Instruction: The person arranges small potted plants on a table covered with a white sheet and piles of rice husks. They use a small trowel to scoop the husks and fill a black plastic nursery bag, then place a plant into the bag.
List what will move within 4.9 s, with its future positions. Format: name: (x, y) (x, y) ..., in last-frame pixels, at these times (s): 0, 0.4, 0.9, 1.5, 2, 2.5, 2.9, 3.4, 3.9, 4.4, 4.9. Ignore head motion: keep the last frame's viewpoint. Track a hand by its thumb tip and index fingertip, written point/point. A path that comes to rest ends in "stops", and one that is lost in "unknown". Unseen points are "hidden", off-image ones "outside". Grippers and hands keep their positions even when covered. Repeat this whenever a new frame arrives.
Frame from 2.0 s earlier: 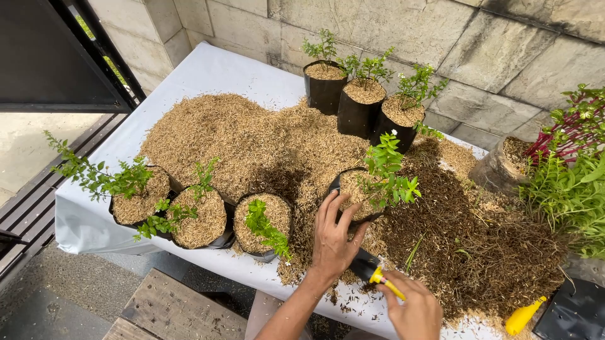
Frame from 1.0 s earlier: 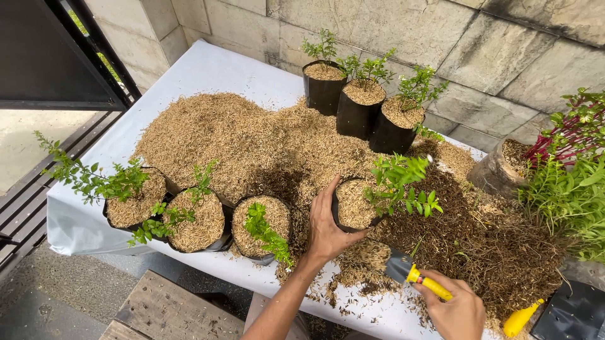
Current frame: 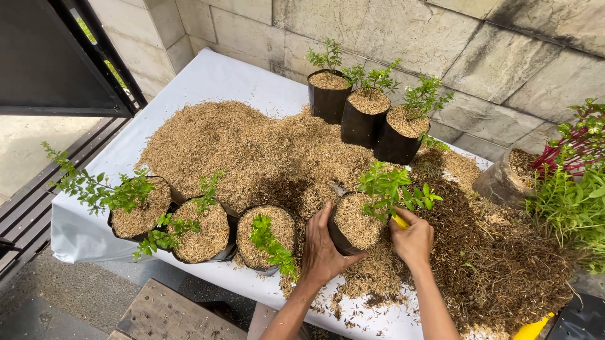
leafy seedling in black nursery bag: (357, 222) (360, 222) (362, 224) (361, 223) (363, 225) (361, 224) (363, 222) (370, 223) (365, 228) (362, 227) (358, 222)
yellow-handled garden trowel: (395, 217) (453, 243) (449, 254) (477, 278) (409, 271) (416, 287) stops
left hand: (370, 257)/(328, 205) (368, 255)/(352, 232) (367, 256)/(359, 249) (366, 256)/(360, 229) (365, 256)/(362, 235) (357, 251)/(360, 241) (373, 263)/(375, 224) (374, 231)/(359, 187) (364, 227)/(356, 188) (370, 233)/(357, 196) (367, 265)/(331, 198)
right hand: (391, 225)/(394, 209) (459, 253)/(462, 237) (468, 260)/(461, 235) (480, 286)/(488, 266) (378, 267)/(395, 241) (368, 260)/(381, 233) (396, 256)/(406, 231) (380, 245)/(385, 217) (371, 239)/(371, 220) (408, 232)/(412, 214) (347, 264)/(385, 220)

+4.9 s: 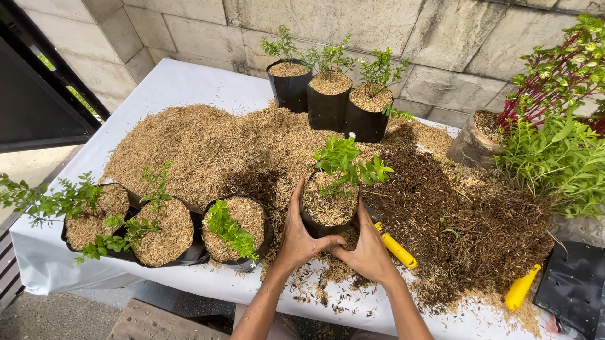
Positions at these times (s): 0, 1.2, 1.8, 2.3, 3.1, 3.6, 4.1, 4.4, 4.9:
leafy seedling in black nursery bag: (331, 201) (328, 205) (331, 203) (334, 205) (336, 203) (333, 204) (335, 202) (333, 210) (334, 219)
left hand: (341, 241)/(299, 180) (344, 242)/(296, 195) (341, 235)/(323, 189) (347, 233)/(333, 197) (343, 201)/(337, 186) (337, 203)/(334, 188) (341, 211)/(332, 183) (340, 218)/(332, 189) (337, 230)/(321, 184)
right hand: (326, 246)/(359, 196) (350, 247)/(368, 207) (339, 202)/(339, 200) (351, 209)/(355, 201) (363, 198)/(362, 197) (341, 199)/(338, 186) (365, 192)/(364, 187) (382, 210)/(383, 201) (337, 230)/(341, 215)

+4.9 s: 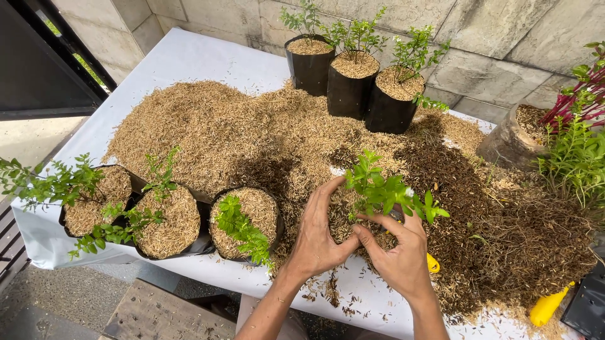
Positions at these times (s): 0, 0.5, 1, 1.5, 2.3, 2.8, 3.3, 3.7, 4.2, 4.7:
leafy seedling in black nursery bag: (354, 219) (352, 213) (353, 218) (354, 225) (355, 216) (360, 216) (352, 222) (358, 214) (350, 205) (355, 211)
yellow-handled garden trowel: (428, 260) (428, 260) (428, 260) (428, 260) (428, 260) (401, 227) (418, 213) (389, 120) (362, 152) (387, 167)
left hand: (357, 232)/(342, 179) (355, 249)/(323, 183) (358, 256)/(322, 183) (360, 266)/(328, 188) (365, 257)/(357, 215) (368, 257)/(355, 215) (368, 231)/(339, 186) (362, 234)/(352, 209) (351, 232)/(352, 207) (362, 237)/(354, 206)
right hand: (356, 231)/(361, 214) (336, 248)/(380, 187) (346, 257)/(391, 199) (346, 268)/(371, 191) (373, 240)/(376, 209) (399, 230)/(406, 216) (425, 230)/(429, 210) (404, 132)/(400, 116) (385, 160)/(370, 148) (396, 182)/(389, 162)

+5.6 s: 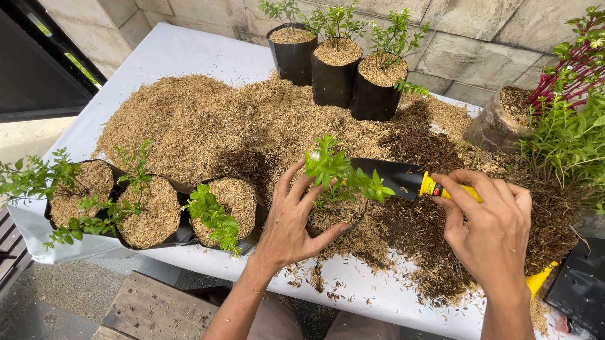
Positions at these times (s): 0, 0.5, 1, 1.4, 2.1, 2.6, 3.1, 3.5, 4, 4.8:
yellow-handled garden trowel: (425, 185) (439, 220) (444, 235) (437, 244) (460, 228) (382, 221) (386, 225) stops
left hand: (347, 226)/(334, 181) (343, 240)/(329, 190) (349, 248)/(336, 219) (347, 246)/(336, 217) (334, 233)/(312, 188) (335, 230)/(296, 177) (339, 237)/(297, 185) (347, 249)/(299, 177) (343, 243)/(306, 174) (332, 249)/(309, 175)
right hand: (450, 198)/(435, 176) (473, 236)/(451, 209) (473, 248)/(464, 224) (457, 255)/(454, 228) (478, 241)/(479, 223) (382, 224)/(389, 210) (323, 206)/(332, 206) (365, 224)/(381, 189) (341, 230)/(371, 188) (349, 256)/(361, 205)

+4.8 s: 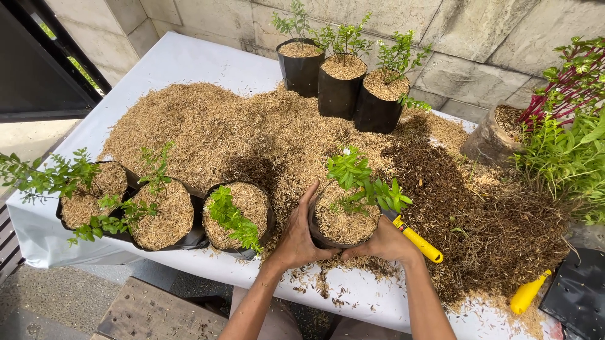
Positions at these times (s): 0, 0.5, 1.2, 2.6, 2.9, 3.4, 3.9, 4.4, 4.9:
leafy seedling in black nursery bag: (344, 215) (345, 210) (356, 186) (250, 62) (247, 60) (248, 64) (255, 55) (255, 61) (253, 63)
left hand: (337, 254)/(315, 182) (333, 250)/(317, 174) (339, 216)/(305, 166) (317, 189)/(315, 177) (320, 188)/(313, 176) (328, 191)/(318, 176) (321, 188)/(316, 176) (332, 197)/(321, 178) (331, 199)/(322, 181)
right hand: (351, 263)/(362, 213) (347, 253)/(354, 201) (345, 228)/(360, 179) (247, 85)/(268, 33) (245, 74)/(253, 53) (245, 78)/(255, 69) (251, 61)/(262, 56) (251, 68)/(263, 67) (252, 78)/(266, 75)

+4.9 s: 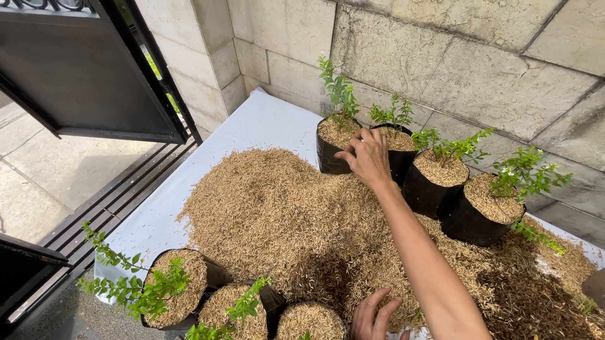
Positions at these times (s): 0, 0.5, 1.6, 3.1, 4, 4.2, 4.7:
left hand: (411, 325)/(401, 297) (403, 329)/(398, 298) outside/(390, 296) (430, 316)/(398, 260) (390, 309)/(413, 280) outside/(416, 278) (439, 335)/(421, 280)
right hand: (334, 157)/(348, 154) (358, 168)/(364, 153) (436, 293)/(448, 271) (409, 265)/(416, 234) outside/(445, 312) outside outside

